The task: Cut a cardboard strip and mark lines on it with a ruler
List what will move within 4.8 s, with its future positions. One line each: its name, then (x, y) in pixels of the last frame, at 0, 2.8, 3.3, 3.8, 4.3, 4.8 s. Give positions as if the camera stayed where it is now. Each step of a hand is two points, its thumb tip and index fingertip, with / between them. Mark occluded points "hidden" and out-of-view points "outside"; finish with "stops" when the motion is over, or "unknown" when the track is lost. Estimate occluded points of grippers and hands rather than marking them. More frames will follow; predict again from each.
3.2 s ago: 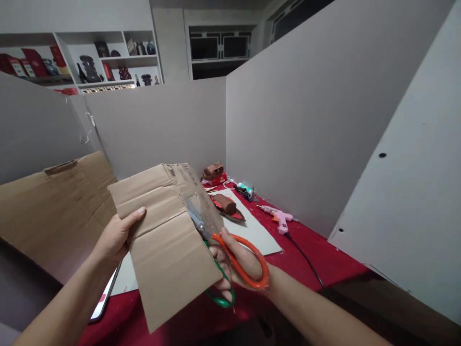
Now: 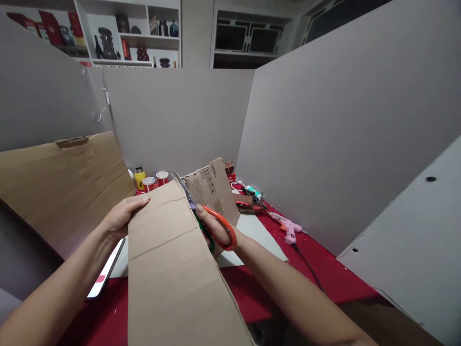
scissors with orange and green handles: (203, 213) (270, 195) (259, 193) (268, 194) (275, 193) (231, 204)
plain rectangular cardboard piece: (176, 269) (241, 189) (228, 191) (237, 190) (243, 185) (192, 199)
printed cardboard piece: (215, 190) (109, 195) (116, 182) stops
left hand: (153, 202)/(156, 200) (113, 158)/(104, 152) (155, 174)/(147, 161) (173, 208)/(170, 202) (177, 207)/(173, 207) (187, 198)/(185, 197)
right hand: (196, 205)/(196, 231) (250, 195)/(251, 192) (240, 196)/(248, 199) (251, 195)/(258, 196) (255, 192)/(257, 195) (217, 205)/(224, 214)

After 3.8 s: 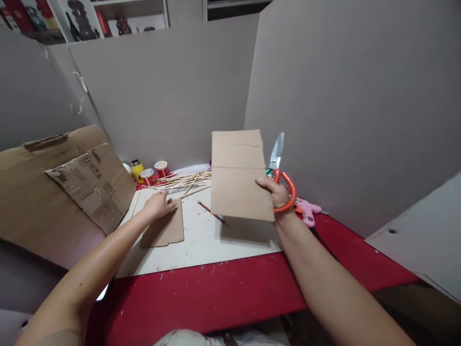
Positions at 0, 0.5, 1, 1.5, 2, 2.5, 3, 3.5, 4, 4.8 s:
scissors with orange and green handles: (278, 177) (287, 175) (234, 193) (234, 210) (257, 221) stops
plain rectangular cardboard piece: (241, 175) (247, 169) (191, 191) (187, 220) (191, 221) (192, 222) (193, 223) (194, 223) (188, 242) (188, 235)
long brown model boat: (253, 186) (253, 186) (253, 186) (253, 186) (253, 186) (241, 186) (237, 163) (245, 170) stops
small round pink eraser: hidden hidden hidden (224, 195) (224, 195) (224, 195) (219, 168) (218, 170) hidden hidden
bunch of wooden skewers: (184, 180) (184, 180) (184, 180) (184, 180) (184, 180) (184, 180) (184, 180) (184, 180) (178, 178) (176, 173)
left hand: (173, 201)/(170, 195) (176, 200)/(173, 200) (184, 191)/(182, 189) (179, 213)/(177, 210) (179, 213)/(174, 203) (180, 214)/(173, 203) (180, 213)/(172, 203) (180, 216)/(172, 204) (170, 234)/(162, 224) (174, 234)/(167, 227)
right hand: (258, 179)/(266, 179) (262, 175)/(264, 178) (218, 195)/(227, 204) (231, 212)/(240, 213) (260, 210)/(262, 205) (252, 191)/(241, 177) (241, 165)/(242, 159) (225, 180)/(216, 166) (193, 185)/(189, 179) (190, 178)/(189, 174)

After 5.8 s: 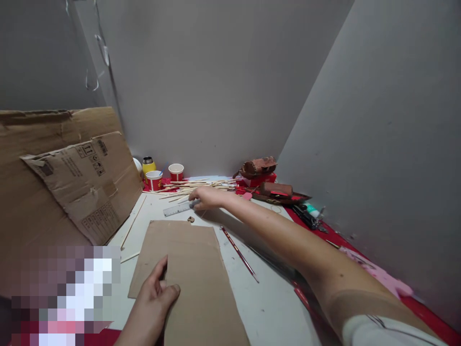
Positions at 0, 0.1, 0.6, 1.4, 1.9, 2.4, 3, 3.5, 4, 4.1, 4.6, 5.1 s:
scissors with orange and green handles: (303, 296) (303, 296) (303, 296) (303, 296) (303, 296) (303, 296) (303, 296) (303, 296) (303, 296) (307, 284) (312, 288) (349, 254)
plain rectangular cardboard piece: (200, 286) (201, 288) (201, 291) (201, 292) (196, 293) (197, 275) (198, 274) (202, 288) (197, 295) (192, 283) (182, 266) (182, 268)
left hand: (186, 282)/(172, 257) (187, 281)/(172, 257) (186, 283)/(173, 256) (185, 283)/(172, 253) (184, 284)/(170, 254) (186, 279)/(171, 253) (185, 279)/(172, 253) (186, 274)/(170, 246) (177, 276)/(164, 239) (171, 270)/(158, 233) (162, 256)/(154, 223) (163, 260)/(155, 232)
right hand: (196, 206)/(192, 203) (195, 210)/(190, 210) (194, 201)/(188, 202) (180, 189)/(180, 185) (148, 184)/(164, 177) (149, 187)/(158, 177) (152, 187)/(159, 176) (150, 183)/(161, 171) (269, 249)/(262, 236) (292, 272)/(286, 262) (332, 309)/(304, 274) (352, 264)/(344, 237)

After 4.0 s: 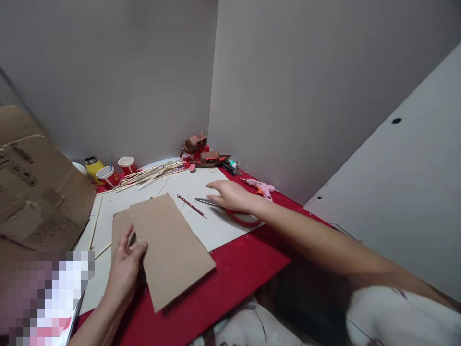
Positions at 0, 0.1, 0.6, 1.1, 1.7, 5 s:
scissors with orange and green handles: (229, 209) (228, 206) (233, 208) (244, 181) (235, 190) (228, 192)
plain rectangular cardboard piece: (170, 248) (163, 242) (154, 236) (161, 237) stops
pink glue gun: (261, 187) (261, 187) (261, 187) (261, 187) (261, 187) (280, 186)
left hand: (149, 242)/(133, 225) (143, 240)/(126, 222) (133, 235)/(118, 215) (136, 239)/(123, 223) (139, 233)/(126, 222) unknown
right hand: (208, 196)/(203, 191) (223, 205)/(220, 201) (245, 215)/(232, 204) (248, 186)/(244, 174) (237, 195)/(236, 188) (285, 192)/(282, 188)

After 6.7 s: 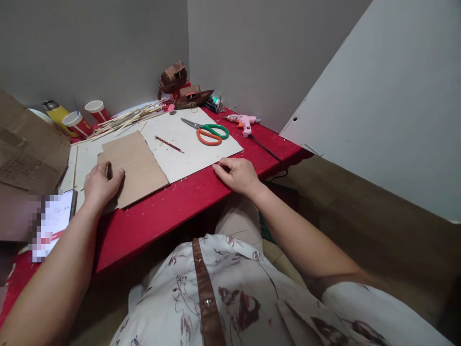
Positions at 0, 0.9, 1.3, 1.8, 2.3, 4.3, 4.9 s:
left hand: (124, 165)/(109, 165) (122, 169)/(110, 163) (121, 167)/(109, 163) (118, 166)/(108, 164) (120, 176)/(109, 168) (55, 111)/(46, 104) (49, 114)/(42, 109)
right hand: (215, 166)/(222, 175) (216, 164)/(223, 174) (215, 162)/(222, 173) (215, 161)/(221, 173) (210, 165)/(212, 173) (154, 173)/(163, 181) unknown

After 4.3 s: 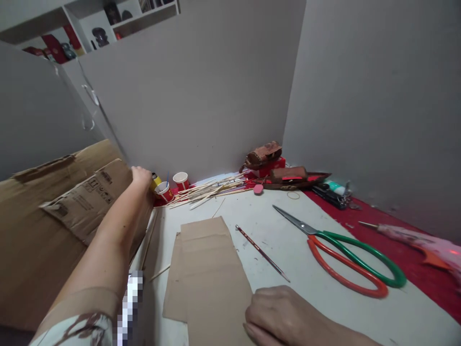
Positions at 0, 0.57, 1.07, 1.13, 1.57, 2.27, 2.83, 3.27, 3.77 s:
white paper sheet with sketches: hidden (145, 179) (142, 175) (141, 174) (148, 154) (223, 163) (188, 186) (228, 240) (198, 210)

